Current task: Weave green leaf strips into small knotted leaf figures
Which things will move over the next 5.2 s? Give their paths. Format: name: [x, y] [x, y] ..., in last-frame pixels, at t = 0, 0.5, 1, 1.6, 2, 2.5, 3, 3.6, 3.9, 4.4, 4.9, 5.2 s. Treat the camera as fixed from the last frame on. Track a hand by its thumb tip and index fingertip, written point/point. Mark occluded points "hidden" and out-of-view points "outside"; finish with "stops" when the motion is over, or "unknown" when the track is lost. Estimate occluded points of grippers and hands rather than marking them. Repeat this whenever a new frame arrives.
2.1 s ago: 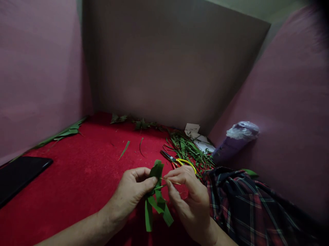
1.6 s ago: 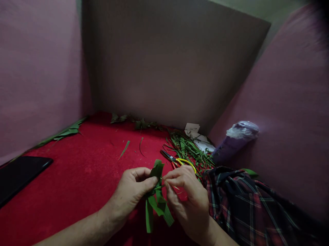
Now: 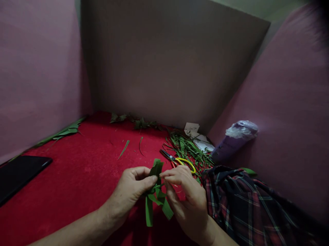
thin wooden toothpick: [164, 178] [165, 178] [165, 178] [169, 176] [170, 175] stops
left hand: [161, 178]/[157, 182] [161, 178]/[157, 180] [161, 179]/[156, 181] [161, 177]/[156, 178] [159, 178]/[157, 180] [159, 177]/[158, 180] [160, 177]/[159, 178] [160, 178]/[159, 179] [160, 178]/[160, 179] stops
right hand: [170, 183]/[165, 187] [168, 183]/[165, 187] [169, 184]/[165, 189] [168, 176]/[167, 181] [168, 173]/[168, 177] [169, 174]/[168, 178] [171, 175]/[169, 177] [170, 174]/[169, 178] [171, 176]/[169, 179] [170, 174]/[169, 179] [171, 174]/[170, 180] [170, 173]/[168, 182]

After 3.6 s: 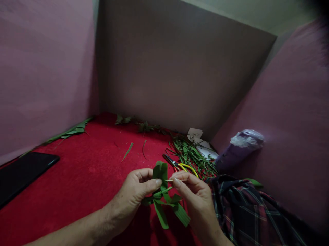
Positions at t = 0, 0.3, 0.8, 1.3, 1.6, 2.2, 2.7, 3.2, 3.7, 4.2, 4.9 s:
thin wooden toothpick: [176, 180] [177, 181] [177, 181] [177, 181] [177, 181] [177, 180] [176, 182] [173, 184] [172, 185] [171, 184] [165, 183]
left hand: [165, 183]/[164, 184] [165, 183]/[165, 184] [166, 183]/[168, 183] [168, 186]/[167, 186] [168, 183]/[167, 184] [166, 184]/[166, 186] [169, 185]/[169, 185] [169, 185]/[170, 186] [169, 186]/[170, 187] [168, 185]/[169, 185] [168, 184]/[166, 187]
right hand: [175, 179]/[174, 183] [176, 181]/[174, 184] [175, 180]/[174, 185] [176, 180]/[175, 186] [175, 178]/[173, 188] [175, 177]/[172, 186] [175, 179]/[175, 189] [176, 174]/[174, 191] [175, 175]/[175, 190] [175, 178]/[177, 188] [170, 184]/[172, 201]

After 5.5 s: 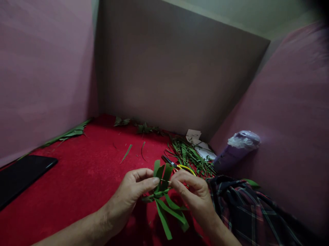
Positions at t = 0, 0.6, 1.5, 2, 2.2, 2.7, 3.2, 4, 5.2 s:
woven green leaf figure: [160, 192] [158, 188] [153, 186] [153, 185] [158, 189] [160, 192] stops
thin wooden toothpick: [168, 182] [168, 181] [176, 176] [162, 208] [162, 189] [163, 186] [164, 186] [163, 185] [165, 187]
left hand: [161, 179]/[164, 183] [159, 176]/[158, 181] [156, 173]/[155, 178] [155, 173]/[153, 177] [159, 178]/[156, 183] [160, 180]/[158, 185] [160, 180]/[160, 184] [161, 181]/[159, 184] [164, 184]/[162, 187]
right hand: [173, 182]/[173, 193] [173, 182]/[172, 191] [183, 182]/[180, 188] [166, 212]/[165, 212] [167, 197]/[163, 201] [168, 193]/[166, 201] [169, 193]/[167, 202] [170, 195]/[169, 206] [171, 190]/[176, 209]

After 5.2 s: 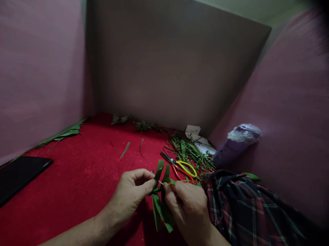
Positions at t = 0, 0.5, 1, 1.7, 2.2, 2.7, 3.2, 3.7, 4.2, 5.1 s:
right hand: [169, 187]/[174, 206] [168, 188]/[164, 193] [168, 186]/[169, 200] [167, 186]/[167, 197] [170, 185]/[171, 202] [167, 186]/[166, 195] [167, 186]/[166, 196] [168, 184]/[172, 203] [168, 186]/[169, 201] [168, 181]/[168, 193]

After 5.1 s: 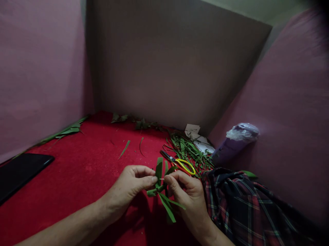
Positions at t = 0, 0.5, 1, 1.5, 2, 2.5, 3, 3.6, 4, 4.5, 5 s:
right hand: [167, 178]/[167, 190] [166, 177]/[168, 191] [169, 173]/[172, 190] [169, 177]/[170, 191] [168, 174]/[172, 190] [167, 172]/[170, 190] [167, 174]/[170, 192] [165, 177]/[165, 184] [165, 179]/[164, 188] [166, 177]/[167, 188] [163, 184]/[163, 193]

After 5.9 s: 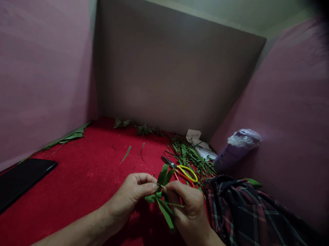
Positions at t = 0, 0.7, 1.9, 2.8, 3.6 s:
woven green leaf figure: [160, 193] [157, 186] [159, 191] [159, 211] [171, 182]
thin wooden toothpick: [161, 186] [164, 179] [165, 177] [171, 190] hidden
left hand: [159, 186]/[159, 190] [156, 177]/[157, 180] [146, 167]/[147, 161] [164, 201]/[163, 208] [160, 183]/[158, 167]
right hand: [167, 193]/[166, 203] [172, 189]/[167, 192] [169, 194]/[172, 200] [173, 194]/[171, 199] [180, 177]/[182, 185]

